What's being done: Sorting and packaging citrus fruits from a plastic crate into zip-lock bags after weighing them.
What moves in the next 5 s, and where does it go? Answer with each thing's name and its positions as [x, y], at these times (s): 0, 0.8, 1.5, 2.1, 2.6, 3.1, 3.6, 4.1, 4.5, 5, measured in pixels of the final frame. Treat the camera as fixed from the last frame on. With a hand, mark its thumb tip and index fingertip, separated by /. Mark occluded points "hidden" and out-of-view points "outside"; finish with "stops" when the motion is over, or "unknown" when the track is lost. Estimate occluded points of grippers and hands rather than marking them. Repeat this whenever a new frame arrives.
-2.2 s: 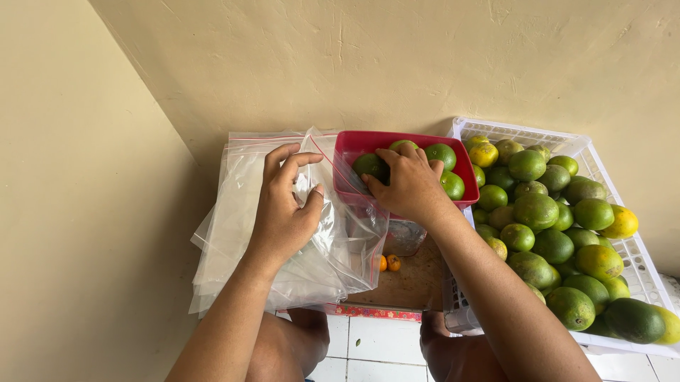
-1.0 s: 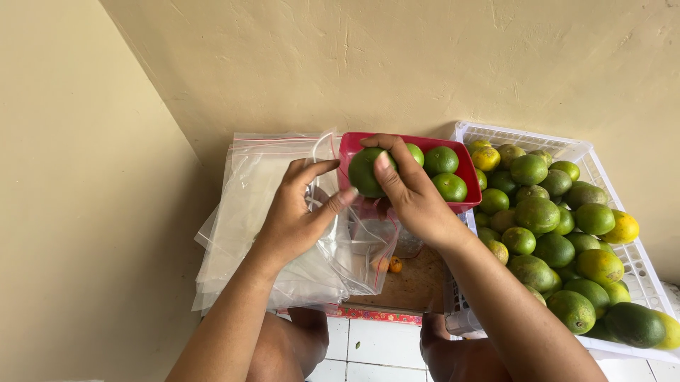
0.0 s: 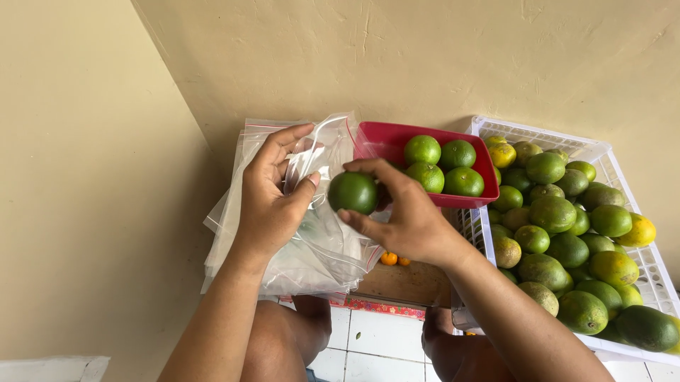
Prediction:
clear zip-lock bag: [324, 212] [327, 218] [336, 231] [346, 226] [344, 228] [345, 230] [345, 228] [337, 228] [320, 236] [326, 232]
dark green citrus fruit: [352, 194] [324, 253] [303, 248] [303, 248] [303, 248] [303, 248] [303, 248] [303, 248] hidden hidden
green citrus fruit: [425, 178] [425, 178] [425, 178] [421, 176] [415, 157] [418, 163] [413, 160] [389, 171] [343, 208] [328, 231]
left hand: [311, 177]/[311, 125] [314, 173]/[318, 141] [324, 170]/[342, 147] [329, 168]/[343, 142] [333, 166]/[350, 141] [326, 164]/[357, 148] [330, 173]/[339, 140] [320, 180]/[328, 131] [320, 182]/[327, 128] [323, 191]/[338, 142]
right hand: [342, 217]/[345, 165] [335, 231]/[339, 225] [375, 192]/[372, 181] [403, 178]/[431, 152] [411, 148]/[422, 132] [444, 129]/[409, 135] [401, 159]/[405, 137] [409, 146]/[377, 141] [335, 218]/[333, 180] [324, 259]/[314, 226]

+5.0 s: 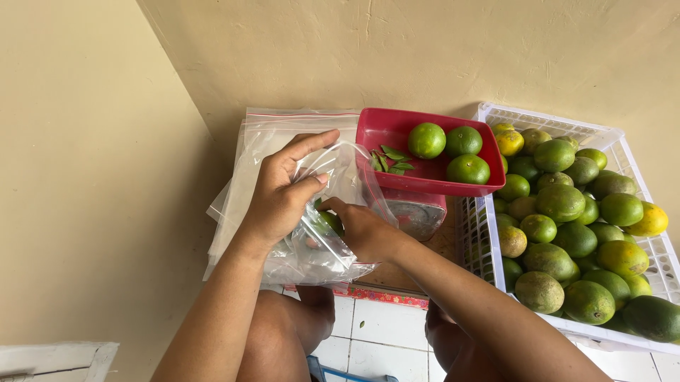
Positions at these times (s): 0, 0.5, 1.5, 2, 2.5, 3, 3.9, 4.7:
clear zip-lock bag: [327, 221] [327, 221] [340, 222] [339, 220] [339, 219] [341, 219] [337, 235] [343, 232]
green citrus fruit: [426, 140] [426, 140] [425, 142] [424, 157] [417, 153] [428, 140] [371, 166] [373, 166]
left hand: [323, 178]/[339, 128] [308, 186]/[336, 174] [331, 171]/[349, 138] [326, 169]/[343, 135] [326, 168]/[344, 135] [330, 169]/[352, 150] [375, 184]/[363, 144] [367, 178]/[357, 136]
right hand: [326, 248]/[316, 215] [345, 223]/[341, 200] [409, 152]/[420, 127] [417, 157]/[424, 140] [411, 159]/[431, 138] [415, 159]/[442, 120] [384, 162]/[362, 147] [386, 162]/[373, 136]

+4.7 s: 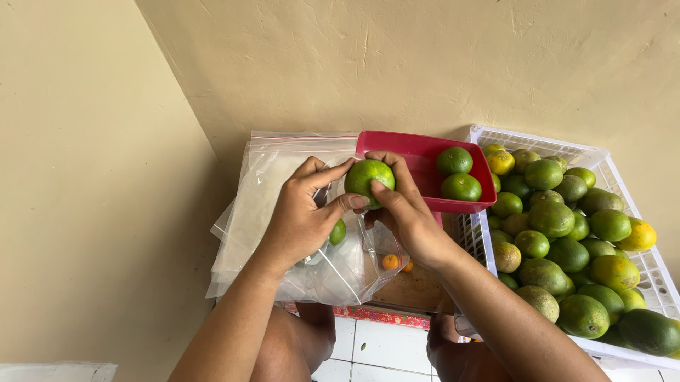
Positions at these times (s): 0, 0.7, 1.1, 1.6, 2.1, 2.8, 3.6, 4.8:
clear zip-lock bag: [342, 246] [341, 246] [331, 242] [332, 239] [317, 236] [303, 237] [316, 234] [339, 236]
green citrus fruit: [370, 184] [370, 178] [368, 183] [363, 186] [342, 207] [307, 215] [307, 215] hidden
green citrus fruit: [460, 188] [460, 188] [460, 188] [460, 188] [460, 188] [460, 188] [460, 188] [428, 183]
left hand: [364, 196]/[355, 157] [356, 187]/[350, 166] [336, 175]/[340, 165] [317, 184]/[328, 158] [281, 203]/[313, 170] [281, 196]/[315, 165] [296, 173]/[326, 169] [337, 177]/[356, 160]
right hand: [382, 180]/[369, 157] [371, 182]/[373, 151] [373, 185]/[370, 155] [380, 178]/[362, 159] [333, 216]/[335, 184] [325, 209]/[328, 191] [337, 236]/[326, 206] [435, 182]/[436, 166]

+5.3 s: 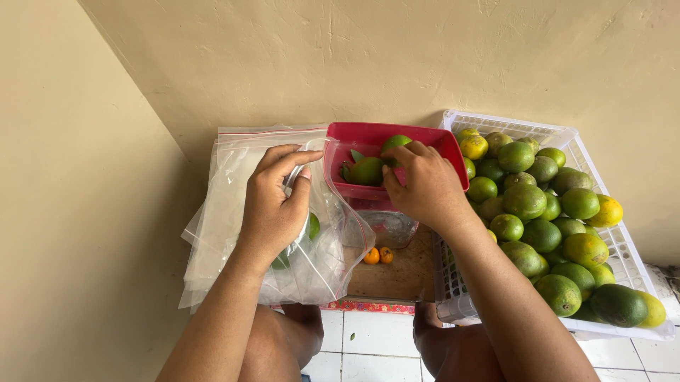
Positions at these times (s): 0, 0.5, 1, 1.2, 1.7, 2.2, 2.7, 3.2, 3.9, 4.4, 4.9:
clear zip-lock bag: [312, 233] [312, 235] [316, 233] [315, 235] [312, 236] [291, 237] [278, 240] [276, 232] [266, 220] [264, 173] [276, 184]
green citrus fruit: [369, 172] [379, 171] [382, 158] [376, 152] [367, 171] [315, 205] [290, 231] [289, 223] [255, 226] hidden hidden
left hand: [304, 174]/[322, 154] [303, 173]/[321, 153] [307, 174]/[324, 153] [306, 172]/[317, 150] [290, 193]/[323, 167] [265, 192]/[279, 159] [258, 201]/[276, 164] [251, 194]/[265, 144] [201, 177]/[197, 134] [210, 115]/[177, 67] [222, 136]/[184, 74]
right hand: [385, 171]/[384, 160] [362, 166]/[372, 160] [373, 161]/[386, 137] [375, 144]/[382, 124] [385, 137]/[357, 146] [299, 230]/[309, 178] [291, 254]/[288, 218] [279, 246]/[275, 241] [317, 251]/[317, 250] [345, 165]/[318, 161] [355, 176]/[317, 164]

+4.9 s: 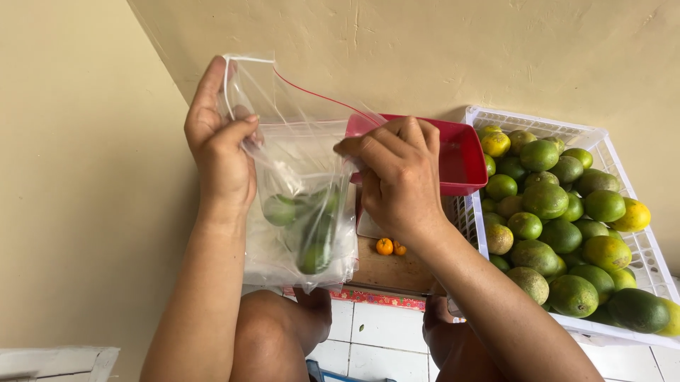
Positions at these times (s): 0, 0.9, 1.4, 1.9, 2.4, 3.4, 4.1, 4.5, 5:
clear zip-lock bag: [300, 170] [322, 197] [327, 202] [328, 202] [328, 201] [304, 203] [299, 205] [301, 199] [301, 198]
green citrus fruit: hidden [415, 149] [411, 159] [408, 161] [410, 142] [321, 171] [296, 196] [282, 203] [282, 203]
left hand: [251, 121]/[219, 62] [311, 162]/[321, 114] [321, 169]/[325, 119] [341, 163]/[341, 136] [339, 163]/[339, 153] [287, 179]/[301, 129] [268, 192]/[277, 121] [271, 183]/[264, 112] [277, 164]/[244, 104]
right hand: [376, 165]/[340, 151] [405, 148]/[390, 124] [410, 154]/[419, 133] [394, 165]/[410, 149] [392, 153]/[408, 124] [323, 174]/[328, 143] [292, 201]/[303, 181] [298, 200]/[298, 190] [326, 243]/[330, 233]

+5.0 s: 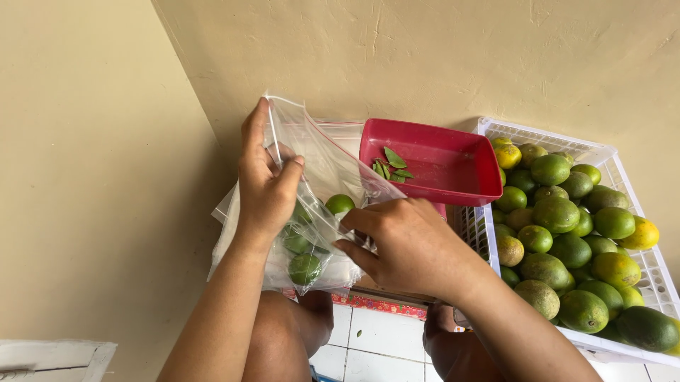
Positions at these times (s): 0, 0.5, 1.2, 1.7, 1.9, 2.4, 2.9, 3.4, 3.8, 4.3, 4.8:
clear zip-lock bag: [317, 199] [327, 170] [325, 172] [330, 163] stops
green citrus fruit: [556, 214] [556, 214] [556, 214] [556, 214] [556, 214] [556, 214] [556, 214] [563, 213] [547, 206] [535, 192] [534, 194]
left hand: [294, 164]/[264, 103] [313, 79]/[292, 32] [306, 125]/[297, 77] [347, 139]/[343, 101] [368, 141]/[366, 103] [470, 159]/[476, 134] [555, 252]/[570, 233] [549, 221]/[560, 192] [558, 222]/[542, 180] [544, 180]/[535, 171] [546, 183]/[533, 177]
right hand: [344, 246]/[347, 236] [378, 147]/[385, 149] [343, 183]/[342, 171] [359, 175]/[352, 150] [379, 171]/[373, 148] [457, 171]/[454, 141] [552, 194]/[559, 180] [586, 235]/[572, 201] [594, 237]/[573, 196] [546, 226]/[574, 205] [541, 231]/[570, 207]

